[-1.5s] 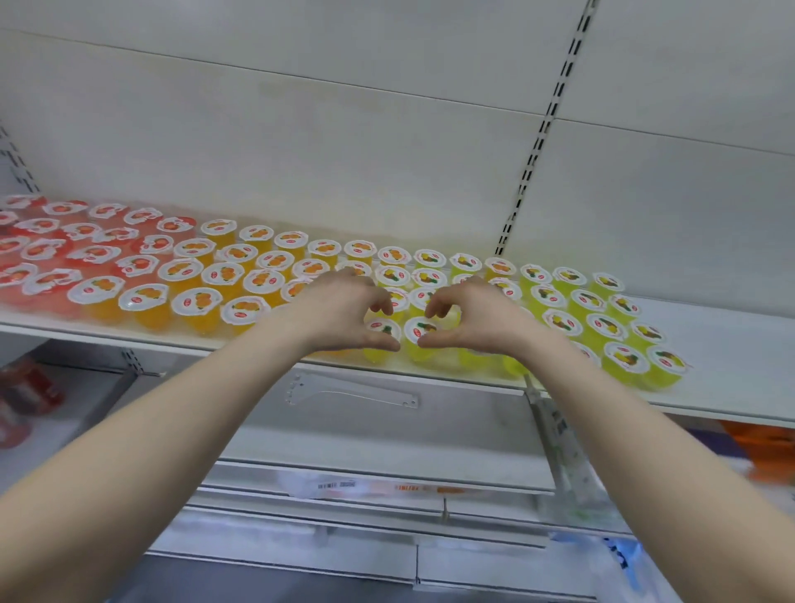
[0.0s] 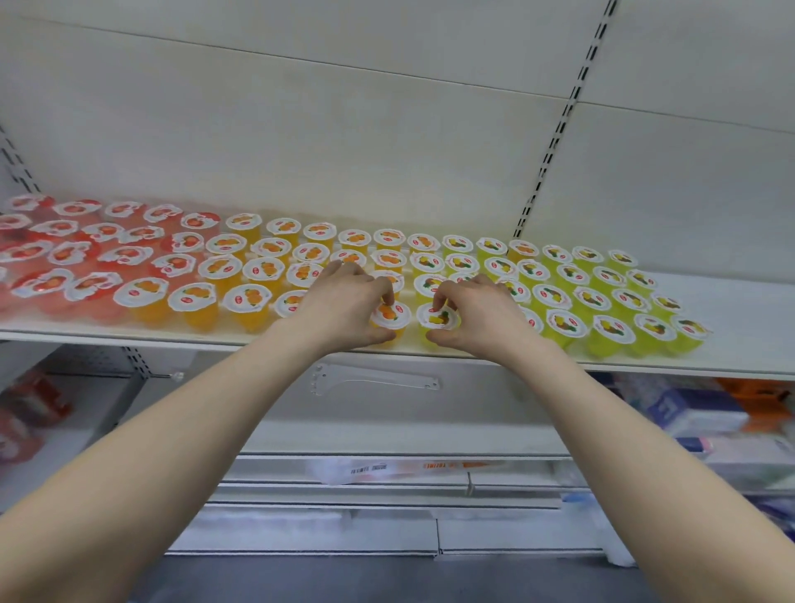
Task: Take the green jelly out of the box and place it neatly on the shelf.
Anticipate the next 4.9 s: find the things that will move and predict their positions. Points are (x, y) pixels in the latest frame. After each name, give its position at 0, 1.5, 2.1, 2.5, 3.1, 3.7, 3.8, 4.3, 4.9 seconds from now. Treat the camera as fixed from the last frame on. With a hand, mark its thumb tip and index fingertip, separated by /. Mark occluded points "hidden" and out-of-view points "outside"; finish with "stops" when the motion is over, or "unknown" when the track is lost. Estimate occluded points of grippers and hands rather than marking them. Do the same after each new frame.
left hand: (396, 332)/(388, 300) (388, 334)/(388, 297) (323, 336)/(318, 289) (306, 328)/(303, 295) (317, 227)/(318, 214) (326, 234)/(321, 226) (327, 233)/(322, 224) (349, 230)/(350, 211) (373, 233)/(381, 224)
right hand: (428, 333)/(437, 309) (428, 338)/(429, 304) (365, 319)/(372, 288) (332, 332)/(342, 302) (355, 236)/(361, 220) (343, 230)/(354, 229) (344, 232)/(355, 231) (381, 238)/(391, 221) (410, 235)/(420, 225)

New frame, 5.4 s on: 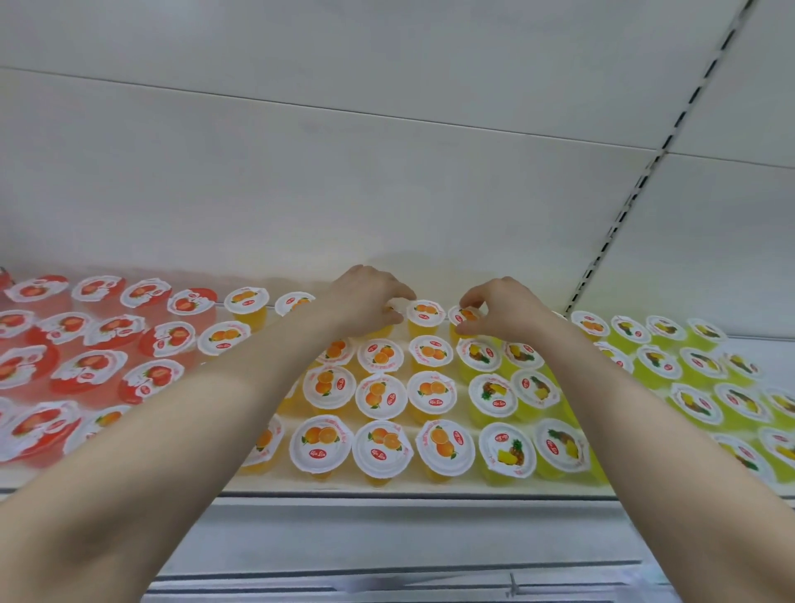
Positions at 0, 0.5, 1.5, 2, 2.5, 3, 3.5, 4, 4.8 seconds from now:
left hand: (403, 313)/(414, 294) (344, 338)/(344, 325) (346, 348)/(348, 325) (352, 338)/(362, 326) (329, 356)/(337, 342) (336, 398)/(343, 365) (357, 378)/(371, 362) (358, 380)/(376, 368) (235, 301)/(248, 288)
right hand: (454, 327)/(462, 307) (373, 351)/(385, 333) (378, 325)/(391, 308) (412, 358)/(431, 336) (386, 362)/(397, 346) (357, 401)/(379, 367) (417, 387)/(433, 360) (419, 405)/(437, 369) (329, 306)/(334, 284)

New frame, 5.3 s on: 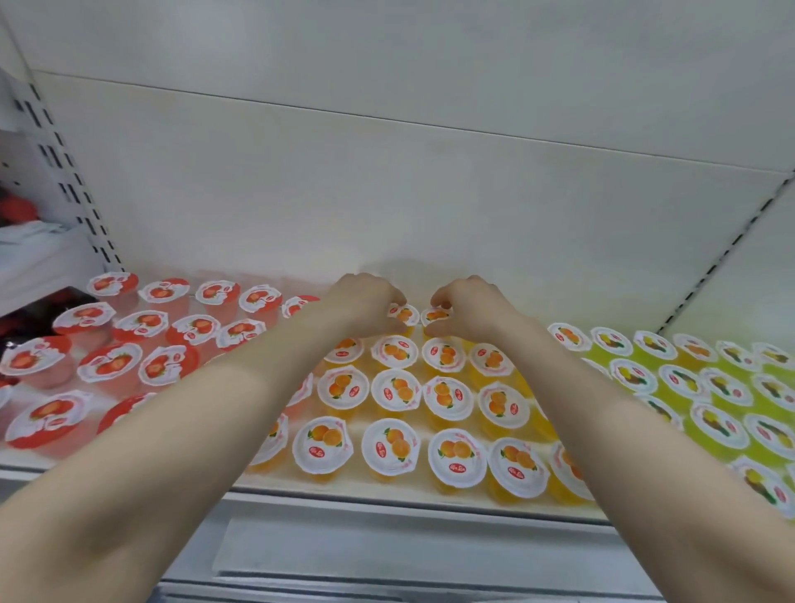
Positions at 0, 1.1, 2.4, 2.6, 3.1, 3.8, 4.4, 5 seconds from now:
orange jelly cup: (390, 451) (390, 451) (390, 451) (390, 451) (390, 451) (457, 458) (453, 452) (428, 451)
orange jelly cup: (323, 449) (323, 449) (323, 449) (323, 449) (323, 449) (392, 448) (392, 452) (324, 456)
left hand: (408, 323)/(404, 300) (411, 352)/(410, 328) (407, 386)/(407, 359) (411, 400)/(410, 370) (403, 405)/(407, 373) (409, 488)/(395, 425) (397, 486)/(397, 420) (274, 484)/(280, 418)
right hand: (425, 326)/(434, 303) (424, 357)/(439, 336) (437, 376)/(452, 368) (427, 409)/(450, 382) (427, 406)/(449, 377) (446, 495)/(451, 442) (443, 460)/(449, 420) (323, 483)/(334, 426)

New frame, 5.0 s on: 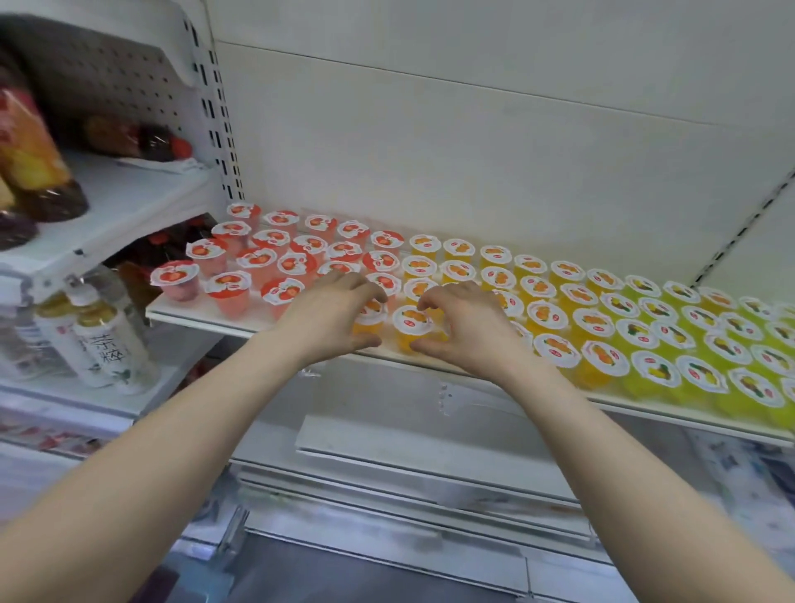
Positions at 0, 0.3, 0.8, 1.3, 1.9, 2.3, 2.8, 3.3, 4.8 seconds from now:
orange jelly cup: (486, 338) (477, 338) (461, 336) (461, 336) (461, 336) (461, 336) (461, 336) (461, 336) hidden
left hand: (378, 341)/(382, 300) (367, 330)/(377, 300) (374, 274)/(370, 268) (386, 233)/(392, 218) (392, 239)/(397, 229) (394, 236)/(396, 226) (385, 264)/(395, 249) (388, 258)/(394, 242) (378, 299)/(381, 285)
right hand: (413, 341)/(421, 308) (407, 341)/(416, 312) (427, 287)/(434, 281) (434, 242)/(438, 232) (415, 244)/(423, 231) (409, 243)/(420, 234) (408, 265)/(419, 253) (408, 263)/(419, 254) (406, 300)/(415, 292)

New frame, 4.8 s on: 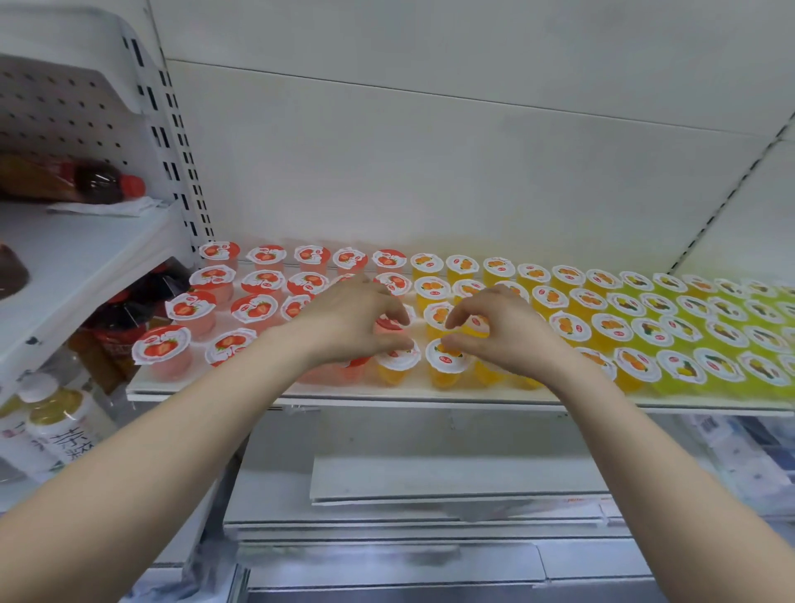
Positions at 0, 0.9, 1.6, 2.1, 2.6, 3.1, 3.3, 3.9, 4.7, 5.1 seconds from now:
left hand: (413, 341)/(406, 322) (351, 304)/(349, 295) (320, 262)/(319, 248) (314, 258)/(313, 243) (318, 286)/(319, 270) (317, 279)/(317, 265) (314, 278)/(313, 265) (310, 312)/(309, 295) (309, 370)/(315, 332) (303, 366)/(306, 331)
right hand: (442, 337)/(447, 326) (432, 302)/(435, 296) (341, 264)/(352, 253) (346, 258)/(354, 248) (331, 291)/(346, 278) (334, 284)/(348, 272) (340, 281)/(351, 270) (329, 316)/(350, 301) (336, 373)/(344, 341) (330, 368)/(343, 341)

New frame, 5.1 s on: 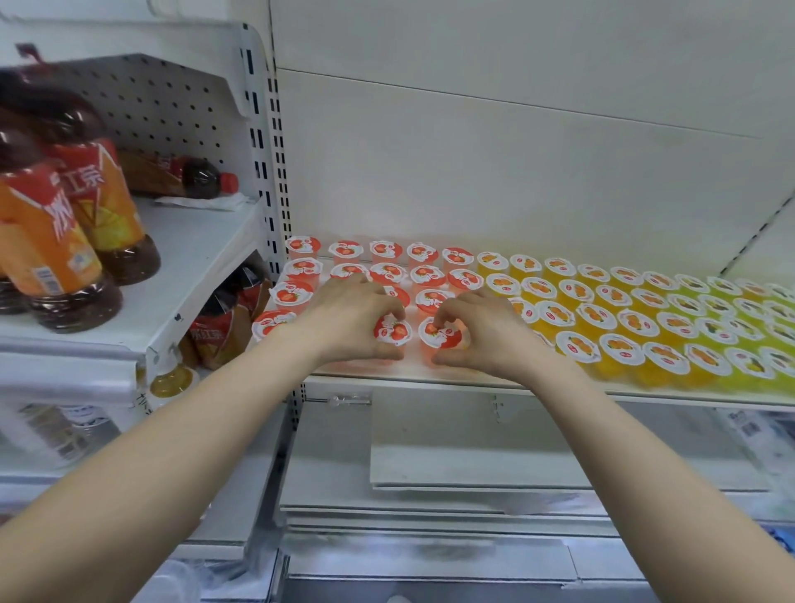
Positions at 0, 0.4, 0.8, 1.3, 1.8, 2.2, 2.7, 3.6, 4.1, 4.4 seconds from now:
red strawberry jelly cup: (385, 250) (385, 250) (385, 250) (385, 250) (386, 248) (384, 248) (371, 243) hidden hidden hidden
left hand: (406, 349)/(401, 318) (409, 296)/(397, 278) (406, 303)/(394, 285) (392, 286)/(380, 275) (353, 243)/(349, 231) (355, 245)/(354, 237) (323, 249)/(316, 232) (320, 271)/(318, 249) (316, 266)/(318, 248) (312, 271)/(308, 255)
right hand: (428, 352)/(437, 329) (429, 298)/(440, 290) (421, 302)/(433, 294) (420, 280)/(426, 273) (383, 242)/(387, 239) (379, 245)/(383, 246) (358, 245)/(356, 235) (339, 274)/(348, 266) (337, 267)/(348, 260) (349, 277)/(353, 267)

